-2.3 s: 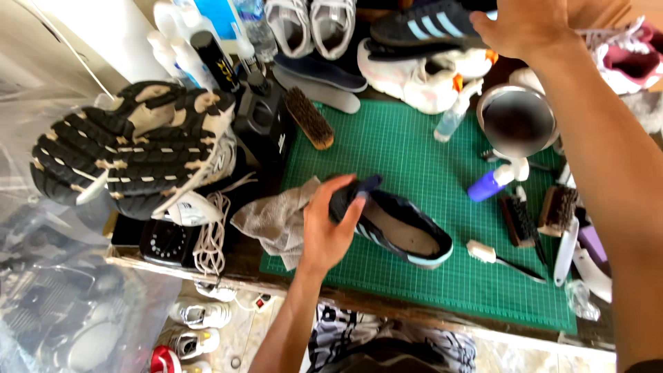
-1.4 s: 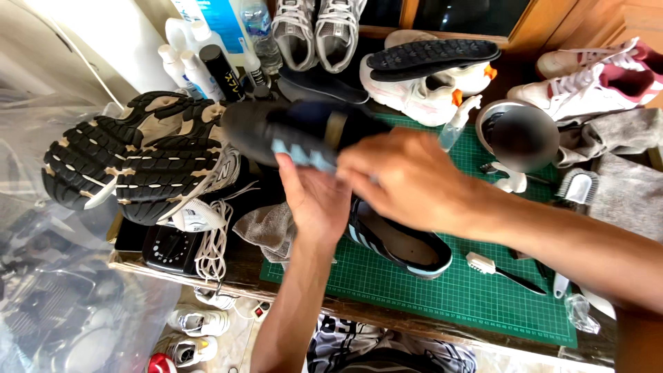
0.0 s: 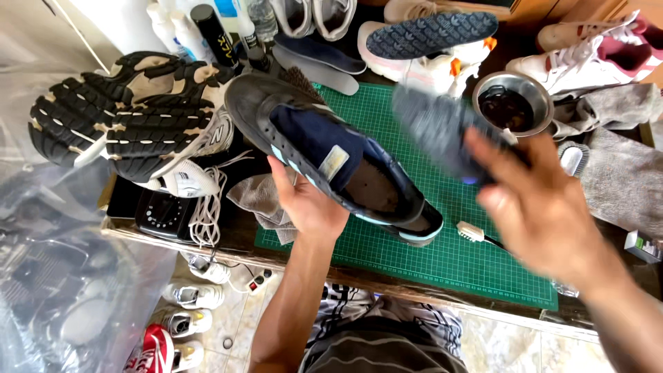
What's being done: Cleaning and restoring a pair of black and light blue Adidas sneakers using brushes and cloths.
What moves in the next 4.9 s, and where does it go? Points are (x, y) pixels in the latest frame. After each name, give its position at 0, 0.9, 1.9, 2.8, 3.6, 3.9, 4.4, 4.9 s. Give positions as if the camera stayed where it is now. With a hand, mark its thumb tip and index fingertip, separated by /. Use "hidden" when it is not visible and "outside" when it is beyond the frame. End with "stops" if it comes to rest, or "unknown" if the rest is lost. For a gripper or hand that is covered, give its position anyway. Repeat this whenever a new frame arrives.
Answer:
black Adidas sneaker with light blue stripes: (323, 153) (336, 169) (398, 189) (348, 184) (338, 154) (365, 167) (355, 154) (382, 137)
dark insole with Adidas logo pattern: (456, 135) (412, 199) (483, 290) (393, 299) (473, 255) (451, 255) (455, 240) (456, 234)
left hand: (275, 157)/(313, 123) (306, 187)/(340, 150) (357, 167)/(415, 168) (300, 191)/(342, 153) (301, 183)/(332, 138) (320, 187)/(354, 148) (314, 174)/(357, 135) (331, 148)/(355, 133)
right hand: (491, 192)/(475, 133) (388, 244)/(412, 204) (444, 192)/(456, 190) (481, 278)/(480, 271) (479, 296)/(488, 244) (440, 287)/(461, 223) (422, 277)/(440, 225) (441, 251)/(454, 213)

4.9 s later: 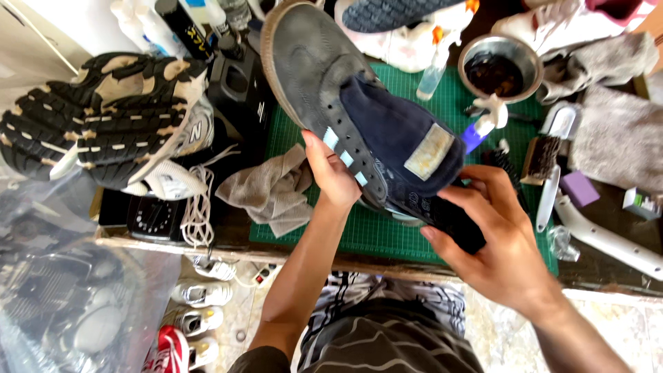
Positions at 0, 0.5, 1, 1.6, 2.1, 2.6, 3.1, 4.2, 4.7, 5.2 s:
black Adidas sneaker with light blue stripes: (360, 119) (445, 86) (423, 100) (393, 114) (397, 136) (393, 142) (382, 136) (338, 119) (360, 64) (387, 75)
dark insole with Adidas logo pattern: (440, 212) hidden hidden (432, 191) hidden hidden hidden hidden hidden hidden
left hand: (308, 136)/(333, 118) (380, 85)/(420, 51) (366, 109)/(395, 78) (341, 118)/(390, 95) (341, 127)/(389, 107) (339, 134)/(388, 114) (328, 132)/(378, 113) (287, 132)/(319, 94) (310, 89)/(342, 53) (293, 84)/(299, 49)
right hand: (427, 231)/(437, 191) (449, 149)/(476, 135) (418, 143)/(435, 75) (430, 223)/(427, 213) (399, 272)/(423, 248) (400, 278)/(424, 247) (390, 264)/(415, 233) (418, 222)/(421, 237) (379, 118)/(371, 102) (384, 40)/(386, 21)

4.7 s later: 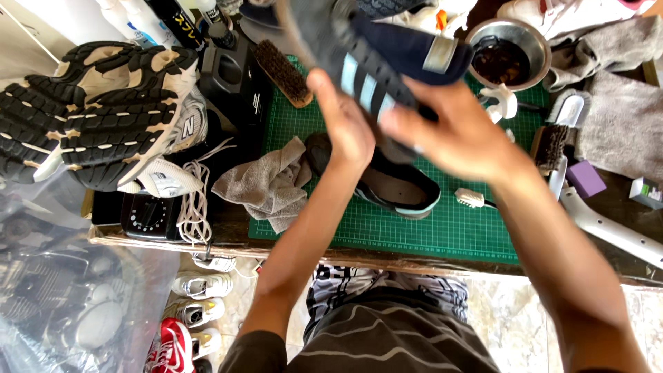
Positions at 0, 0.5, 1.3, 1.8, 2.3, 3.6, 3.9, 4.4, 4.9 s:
black Adidas sneaker with light blue stripes: (368, 57) (399, 68) (372, 100) (380, 94) stops
black Adidas sneaker with light blue stripes: (381, 181) (381, 181) (381, 181) (381, 181) (381, 181) (357, 165) (376, 166) (387, 165) (343, 161)
dark insole with Adidas logo pattern: (399, 6) (399, 6) (399, 6) outside (401, 54) (362, 163) (367, 175) (378, 200) (393, 236)
left hand: (310, 82)/(344, 42) (293, 79)/(298, 39) (280, 143)/(302, 121) (298, 179)/(307, 162) (360, 201)/(366, 184) (331, 209)/(324, 185) (317, 186)/(333, 151) (331, 191)/(360, 153) (285, 177)/(336, 139)
right hand: (388, 117)/(378, 97) (391, 29)/(392, 6) (327, 75)/(357, 71) (422, 24)/outside (416, 99)/(431, 22) (377, 181)/(373, 184) (401, 195)/(398, 196) (396, 221)/(386, 222) (398, 282)/(408, 259)

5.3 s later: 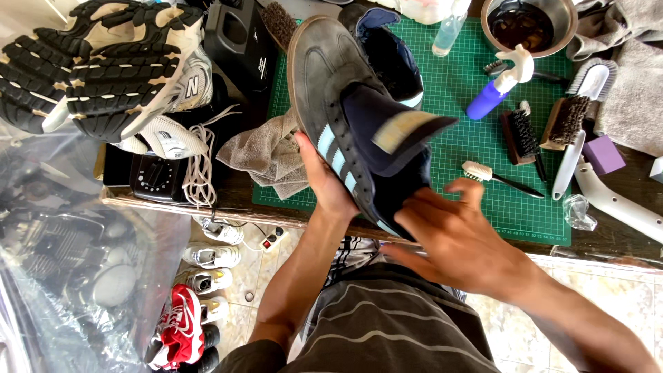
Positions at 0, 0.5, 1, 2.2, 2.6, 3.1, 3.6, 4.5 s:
black Adidas sneaker with light blue stripes: (357, 130) (375, 124) (363, 112) (387, 114) (393, 116) (374, 114) (414, 140) (389, 132)
left hand: (299, 139)/(346, 102) (315, 136)/(369, 108) (298, 142)/(354, 98) (315, 115)/(361, 80) (318, 113)/(372, 86) (306, 113)/(351, 88) (369, 140)/(402, 134) (354, 171)/(377, 144)
right hand: (384, 249)/(401, 230) (382, 251)/(411, 232) (418, 174)/(424, 166) (446, 218)/(434, 207) (446, 214)/(416, 184) (456, 204)/(429, 195) (406, 200)/(381, 176) (422, 217)/(391, 200)

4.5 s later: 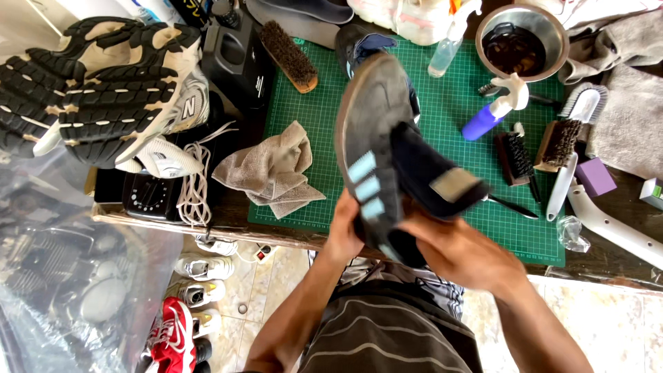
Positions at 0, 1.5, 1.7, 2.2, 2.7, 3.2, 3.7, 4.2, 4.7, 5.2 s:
black Adidas sneaker with light blue stripes: (388, 166) (381, 191) (342, 194) (324, 189) (394, 199) (418, 232) (414, 230) (402, 225) (322, 196) (284, 198)
small white-headed cleaning brush: (506, 206) (506, 206) (506, 206) (506, 206) (497, 190) (475, 151) (423, 196) (522, 125) (456, 184) (456, 184)
crumpled grey-beige cloth: (269, 170) (269, 170) (269, 170) (269, 170) (269, 170) (269, 170) (269, 170) (269, 170) (269, 170) (229, 167)
left hand: (353, 199)/(376, 170) (341, 206)/(359, 180) (310, 212)/(335, 205) (309, 223)/(312, 188) (358, 202)/(375, 181) (388, 224)/(396, 193) (391, 224)/(400, 186) (366, 213)/(373, 194) (328, 194)/(362, 198) (282, 191)/(313, 198)
right hand: (421, 246)/(390, 230) (569, 207)/(565, 132) (466, 175)/(454, 166) (427, 171)/(424, 160) (511, 198)/(510, 194) (498, 108)/(496, 136) (443, 161)/(465, 195) (568, 91)/(572, 124) (395, 169)/(392, 160) (323, 154)/(326, 138)

